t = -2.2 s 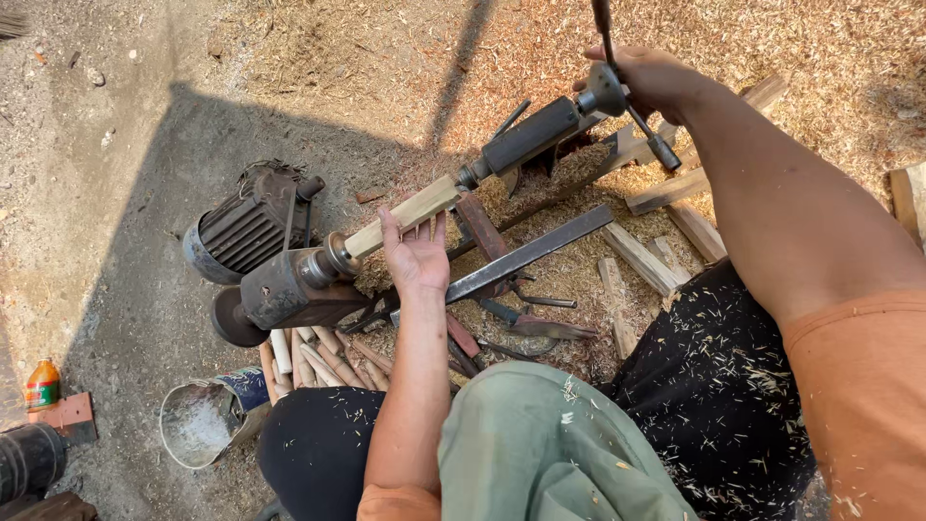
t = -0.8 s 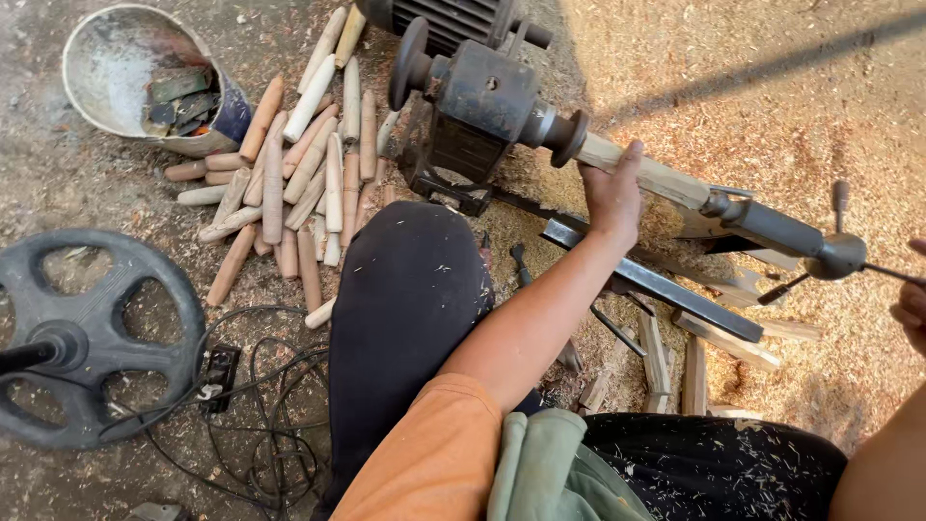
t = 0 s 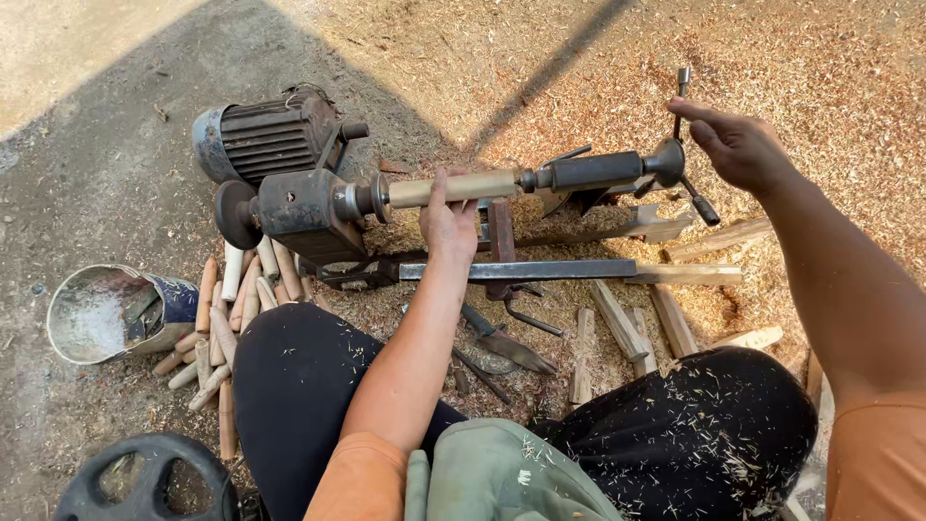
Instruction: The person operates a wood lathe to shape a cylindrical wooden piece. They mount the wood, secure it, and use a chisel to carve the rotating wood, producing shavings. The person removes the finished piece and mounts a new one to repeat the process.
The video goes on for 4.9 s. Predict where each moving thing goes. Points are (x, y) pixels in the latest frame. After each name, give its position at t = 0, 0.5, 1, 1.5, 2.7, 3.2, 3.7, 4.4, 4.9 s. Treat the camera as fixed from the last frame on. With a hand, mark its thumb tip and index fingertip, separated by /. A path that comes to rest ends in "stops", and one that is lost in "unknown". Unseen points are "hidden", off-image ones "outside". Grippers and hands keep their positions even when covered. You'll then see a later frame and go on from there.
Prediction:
pale wooden blank: (453, 188) (477, 189) stops
three-spoked tailstock handwheel: (667, 162) (708, 148) (700, 162) (702, 155) stops
left hand: (437, 176)/(447, 176) (654, 189)/(631, 167) (667, 164)/(669, 148) (669, 163)/(672, 154) (670, 159)/(669, 147) (670, 158)/(672, 148) (676, 165)/(677, 159) (670, 160)/(672, 153) (672, 156)/(673, 149)
right hand: (690, 124)/(669, 115) (730, 181)/(733, 190) (653, 138)/(657, 169) (714, 57)/(706, 64) (709, 195)/(702, 213) (643, 115)/(644, 133) (756, 86)/(756, 83) (740, 172)/(750, 176) (678, 110)/(682, 111)

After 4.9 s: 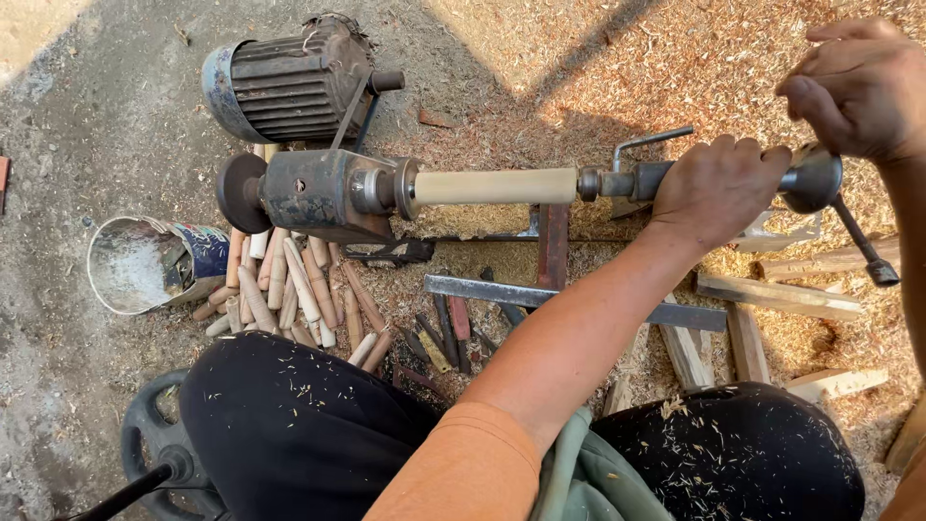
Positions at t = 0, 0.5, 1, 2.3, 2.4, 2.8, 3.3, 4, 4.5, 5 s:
three-spoked tailstock handwheel: (812, 178) (807, 177) (811, 177) (806, 178) (809, 179) (834, 187) (807, 178) (783, 263) stops
long metal tool rest: (573, 302) (573, 302) (573, 302) (573, 302) (573, 302) (573, 302) (573, 302) (573, 302) (559, 269) (566, 219)
bent metal locking lever: hidden hidden hidden hidden hidden hidden hidden (575, 379) (549, 320) (551, 296)
left hand: (763, 168)/(767, 156) (752, 168)/(761, 153) (758, 172)/(765, 156) (756, 172)/(760, 160) (759, 173)/(763, 161) (765, 177)/(766, 169) (757, 170)/(759, 162) (773, 271)/(780, 224) (555, 289)/(541, 283) (557, 244)/(540, 241)
right hand: (790, 100)/(796, 97) (846, 203)/(804, 229) (820, 16)/(804, 37) (735, 122)/(734, 148) (767, 146)/(756, 174) (903, 202)/(891, 196) (724, 84)/(718, 92) (812, 255)/(785, 298) (560, 321)/(580, 318) (564, 282)/(582, 279)

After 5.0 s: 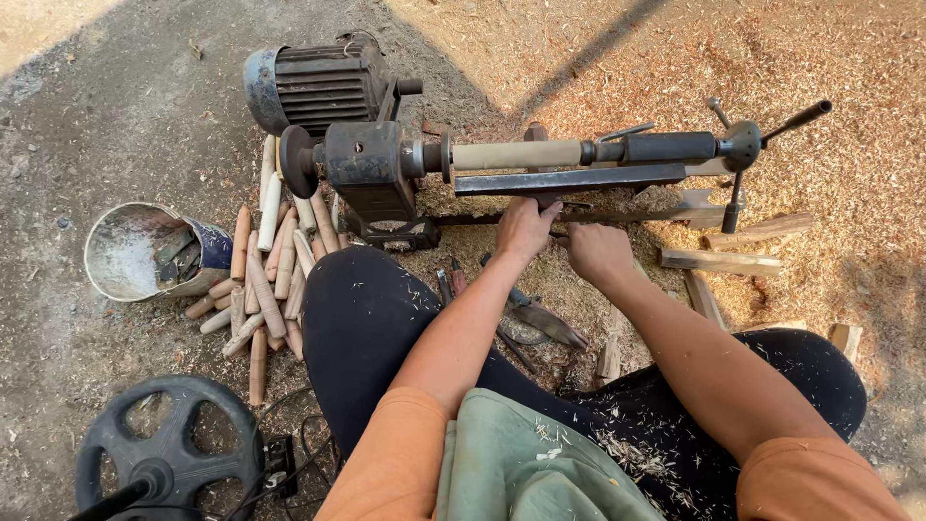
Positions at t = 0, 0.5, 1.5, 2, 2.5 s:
dark-handled flat chisel: (511, 291) (511, 291) (492, 279) (538, 221) (511, 219)
left hand: (559, 206)/(541, 211) (562, 207)/(541, 207) (476, 263)/(458, 288) (524, 191)/(542, 209) (502, 184)/(514, 208)
right hand: (564, 242)/(577, 241) (555, 247)/(574, 246) (507, 294)/(519, 289) (538, 195)/(524, 223) (516, 190)/(504, 220)

